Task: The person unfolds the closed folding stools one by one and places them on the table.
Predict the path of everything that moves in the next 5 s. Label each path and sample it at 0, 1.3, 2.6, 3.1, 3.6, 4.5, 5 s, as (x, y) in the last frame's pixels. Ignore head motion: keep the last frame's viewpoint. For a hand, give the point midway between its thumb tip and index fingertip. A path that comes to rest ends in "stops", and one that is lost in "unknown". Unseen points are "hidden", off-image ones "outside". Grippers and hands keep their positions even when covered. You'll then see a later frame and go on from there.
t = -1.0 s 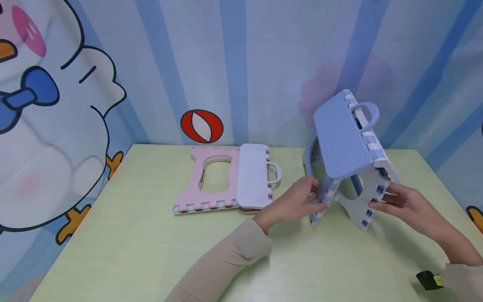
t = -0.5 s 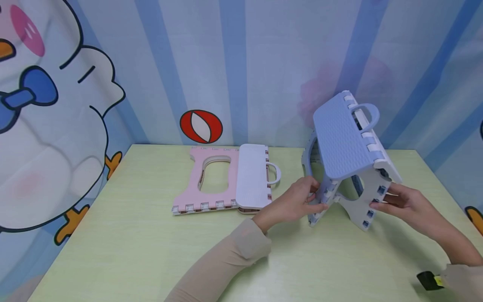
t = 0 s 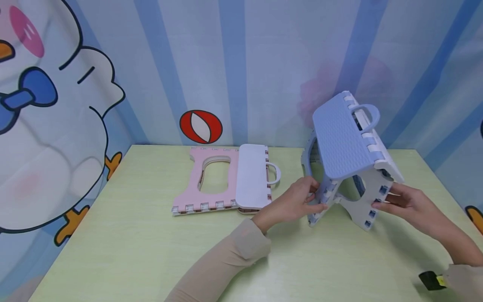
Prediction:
right hand: (363, 190) (366, 189) (370, 189) stops

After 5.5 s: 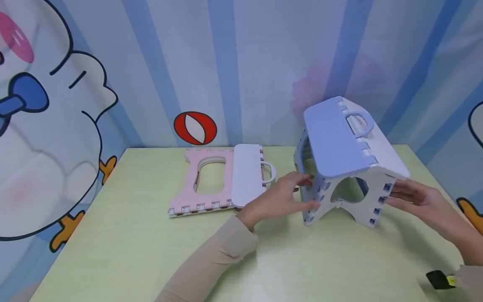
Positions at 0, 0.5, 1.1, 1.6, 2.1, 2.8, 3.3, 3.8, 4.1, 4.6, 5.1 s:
left hand: (309, 186) (299, 163) (294, 149) (305, 139) (323, 134) (339, 132) stops
right hand: (374, 187) (388, 178) (400, 158) (397, 141) (381, 128) (360, 126) (356, 129) stops

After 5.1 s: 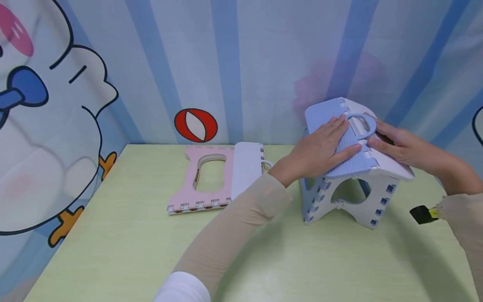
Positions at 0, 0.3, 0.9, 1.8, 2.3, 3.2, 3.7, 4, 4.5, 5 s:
right hand: (359, 130) (358, 129) (358, 129) (356, 130) (356, 131) (354, 133) (355, 134) (355, 134) (362, 132) (378, 133)

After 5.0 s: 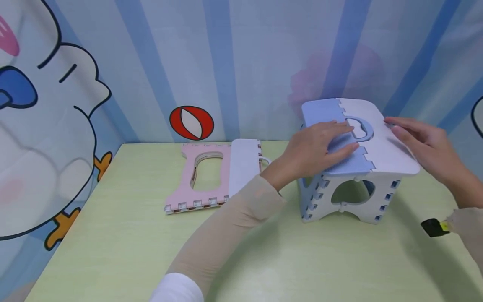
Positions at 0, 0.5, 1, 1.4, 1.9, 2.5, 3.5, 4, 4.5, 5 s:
left hand: (345, 139) (330, 142) (309, 147) (299, 156) (291, 165) (281, 176) (252, 187) (232, 190) (210, 195) (197, 190)
right hand: (377, 127) (390, 141) (389, 166) (382, 184) (379, 204) (359, 231) (297, 223) (285, 202) (274, 191) (267, 176)

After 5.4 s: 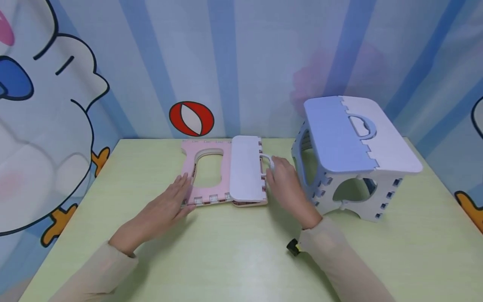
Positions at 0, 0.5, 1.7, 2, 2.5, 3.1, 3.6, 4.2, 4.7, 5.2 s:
pink and white folding stool: (225, 171) (225, 171) (226, 170) (225, 168) (222, 164) (219, 160) (216, 157) (211, 154) (209, 151) (206, 148)
right hand: (267, 162) (266, 165) (267, 160) (267, 157) (264, 146) (260, 139) (255, 133) (246, 125) (240, 119) (233, 114)

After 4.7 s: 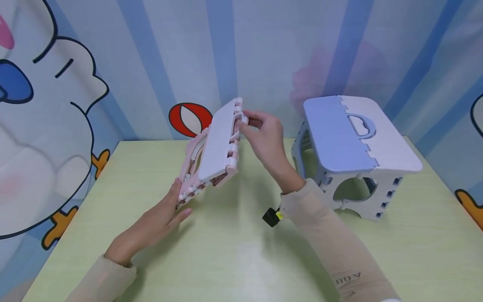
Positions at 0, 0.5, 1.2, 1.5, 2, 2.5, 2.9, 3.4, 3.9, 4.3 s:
pink and white folding stool: (208, 152) (206, 149) (202, 148) (200, 147) (194, 146) (189, 147) (187, 147) (182, 149) (179, 149) (177, 149)
left hand: (190, 191) (190, 189) (188, 187) (186, 186) (184, 184) (182, 183) (180, 184) stops
right hand: (239, 120) (233, 114) (226, 109) (223, 106) (208, 104) (198, 102) (193, 100) (184, 101) (178, 100) (172, 100)

